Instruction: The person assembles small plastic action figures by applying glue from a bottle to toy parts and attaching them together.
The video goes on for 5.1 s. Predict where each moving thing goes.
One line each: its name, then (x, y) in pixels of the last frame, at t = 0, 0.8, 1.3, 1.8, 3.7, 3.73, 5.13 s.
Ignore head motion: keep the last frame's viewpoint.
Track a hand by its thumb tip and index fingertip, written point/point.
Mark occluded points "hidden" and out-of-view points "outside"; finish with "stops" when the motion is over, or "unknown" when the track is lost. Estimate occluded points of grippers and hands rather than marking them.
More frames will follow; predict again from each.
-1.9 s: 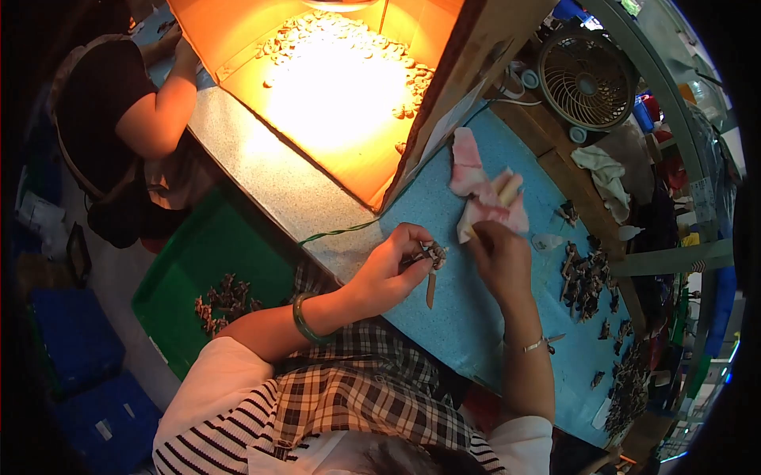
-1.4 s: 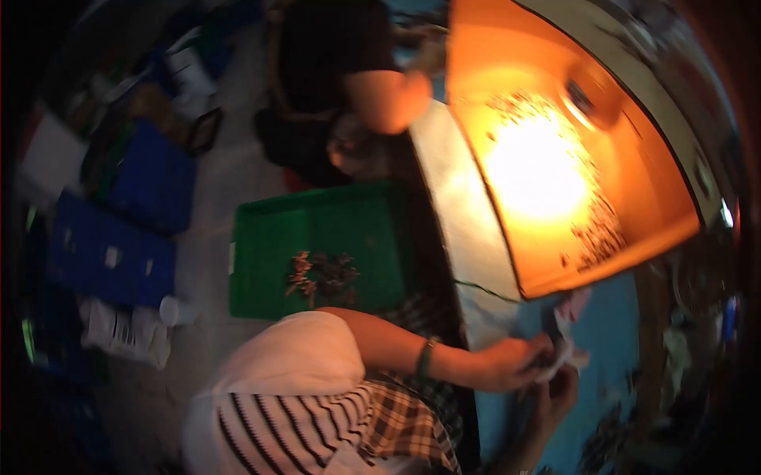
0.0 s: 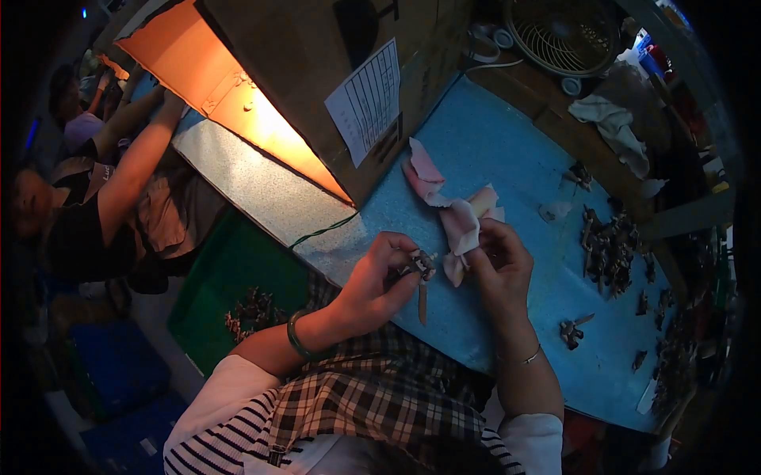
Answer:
pink and white cloth: (458, 214) (446, 225) stops
small action figure with sword: (419, 266) (426, 272) (435, 281) (426, 276) (431, 306) stops
left hand: (412, 277)/(415, 248) (426, 287)/(422, 251) (429, 294)/(429, 268) (416, 266)/(439, 261) (426, 299)/(439, 297) (425, 299)/(438, 297) (419, 300)/(433, 296)
right hand: (468, 249)/(473, 225) (460, 257)/(465, 252) (442, 277)/(448, 262) (460, 269)/(458, 260) (446, 308)/(455, 306) stops

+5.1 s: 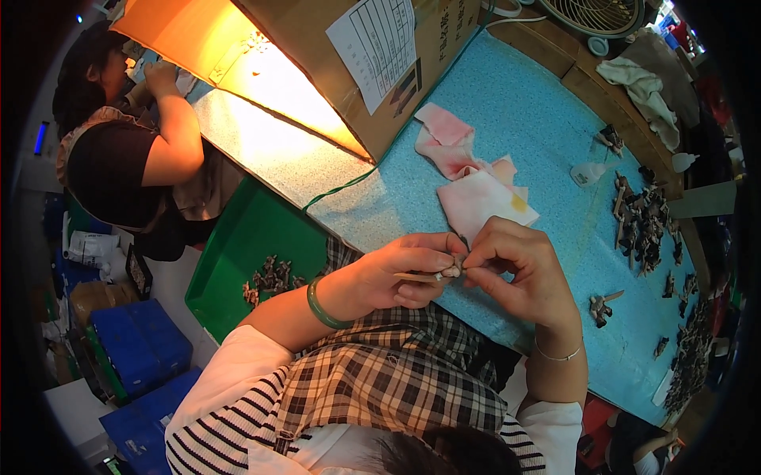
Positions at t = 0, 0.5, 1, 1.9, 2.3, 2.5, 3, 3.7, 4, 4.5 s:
small action figure with sword: (451, 270) (449, 270) (449, 260) (449, 262) (459, 247) (460, 248) (456, 247) (455, 246) (457, 252) (459, 256)
left hand: (443, 261)/(458, 258) (449, 263)/(455, 262) (443, 244)/(457, 243) (441, 264)/(447, 236) (447, 235)/(462, 215) (446, 233)/(463, 218) (441, 221)/(463, 221) (431, 227)/(460, 226) (434, 232)/(464, 232) (434, 239)/(463, 237)
right hand: (469, 275)/(479, 271) (468, 277)/(476, 274) (471, 263)/(474, 253) (454, 273)/(461, 250) (472, 249)/(466, 231) (478, 238)/(466, 227) (481, 235)/(470, 224) (460, 263)/(479, 257) (460, 268)/(480, 263) (459, 272)/(474, 266)

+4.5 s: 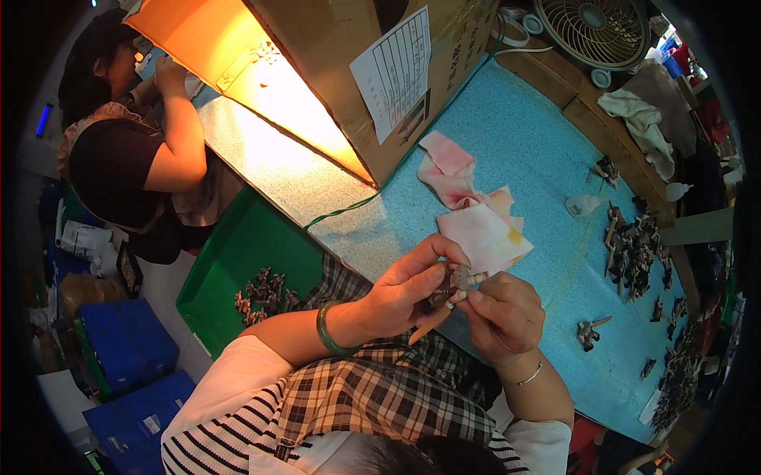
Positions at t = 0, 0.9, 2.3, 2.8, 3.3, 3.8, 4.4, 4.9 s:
small action figure with sword: (455, 283) (455, 297) (453, 294) (457, 268) (451, 286) (258, 278) hidden hidden
left hand: (433, 266)/(461, 265) (439, 278)/(461, 286) (434, 277)/(455, 276) (453, 279)/(450, 259) (447, 296)/(440, 289) (254, 265)/(254, 269) (283, 268)/(281, 258) (425, 327)/(445, 321)
right hand: (454, 298)/(470, 293) (451, 314)/(467, 312) (451, 308)/(465, 303) (465, 279)/(466, 248) (451, 304)/(454, 277) (501, 270)/(500, 247) (621, 361)/(630, 353) (576, 336)/(599, 320)

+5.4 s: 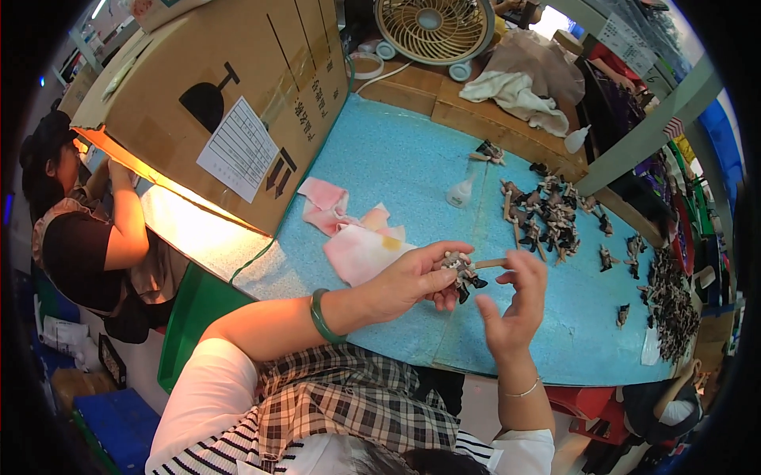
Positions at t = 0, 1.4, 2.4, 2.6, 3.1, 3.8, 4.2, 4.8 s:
small action figure with sword: (461, 272) (450, 273) (444, 272) (444, 275) (441, 277) (448, 271) stops
left hand: (454, 272)/(467, 250) (447, 270)/(466, 263) (436, 252)/(459, 260) (439, 255)/(459, 263) (439, 259)/(458, 266) (442, 258)/(450, 254) (445, 275)/(450, 255) (442, 279)/(447, 257)
right hand: (474, 293)/(508, 255) (447, 310)/(444, 297) (445, 288)/(462, 264) (448, 285)/(463, 265) (448, 282)/(459, 277) (448, 279)/(461, 261) stops

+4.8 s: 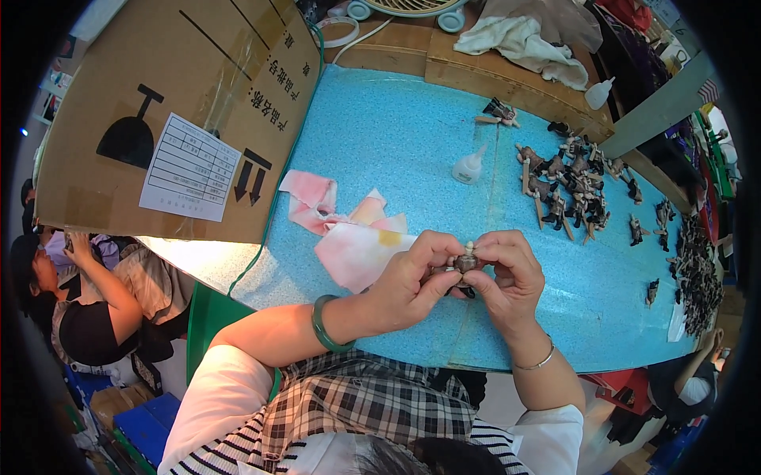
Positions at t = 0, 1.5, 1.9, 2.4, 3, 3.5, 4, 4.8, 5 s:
small action figure with sword: (465, 266) (457, 271) (460, 281) (232, 284) (212, 141) (202, 143) (210, 140) hidden hidden
left hand: (454, 275)/(460, 251) (451, 276)/(455, 258) (453, 286)/(454, 252) (230, 290)/(224, 270) (209, 133)/(205, 137) (207, 143)/(195, 140) (216, 150)/(204, 145) (390, 364)/(399, 360) (440, 349)/(457, 345)
right hand: (461, 275)/(476, 253) (455, 280)/(467, 265) (484, 268)/(506, 226) (497, 255)/(499, 240) (488, 246)/(488, 237) (480, 249)/(481, 241) (477, 253)/(479, 246) (549, 198)/(556, 187) (528, 202)/(534, 186)

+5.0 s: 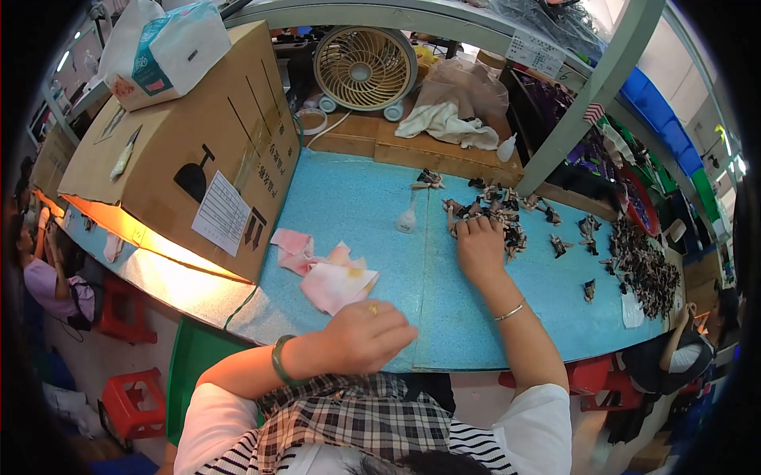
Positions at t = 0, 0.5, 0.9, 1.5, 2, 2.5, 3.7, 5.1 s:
small action figure with sword: (468, 216) (429, 283) (377, 284) (355, 258) (355, 296) (345, 299) (340, 301) (340, 305)
small white glue bottle: (407, 220) (407, 220) (407, 220) (428, 276) (412, 340) (389, 336) (382, 338) (383, 342)
left hand: (401, 341)/(411, 332) (423, 299)/(427, 270) (382, 293)/(385, 277) (362, 265)/(357, 250) (365, 307)/(359, 286) (356, 308)/(349, 290) (352, 311)/(345, 294) (352, 314)/(344, 297)
right hand: (459, 241)/(461, 228) (440, 286)/(440, 273) (424, 259)/(428, 242) (424, 288)/(430, 262) (415, 350)/(413, 331) (397, 347)/(393, 331) (392, 347)/(384, 333) (393, 351)/(383, 336)

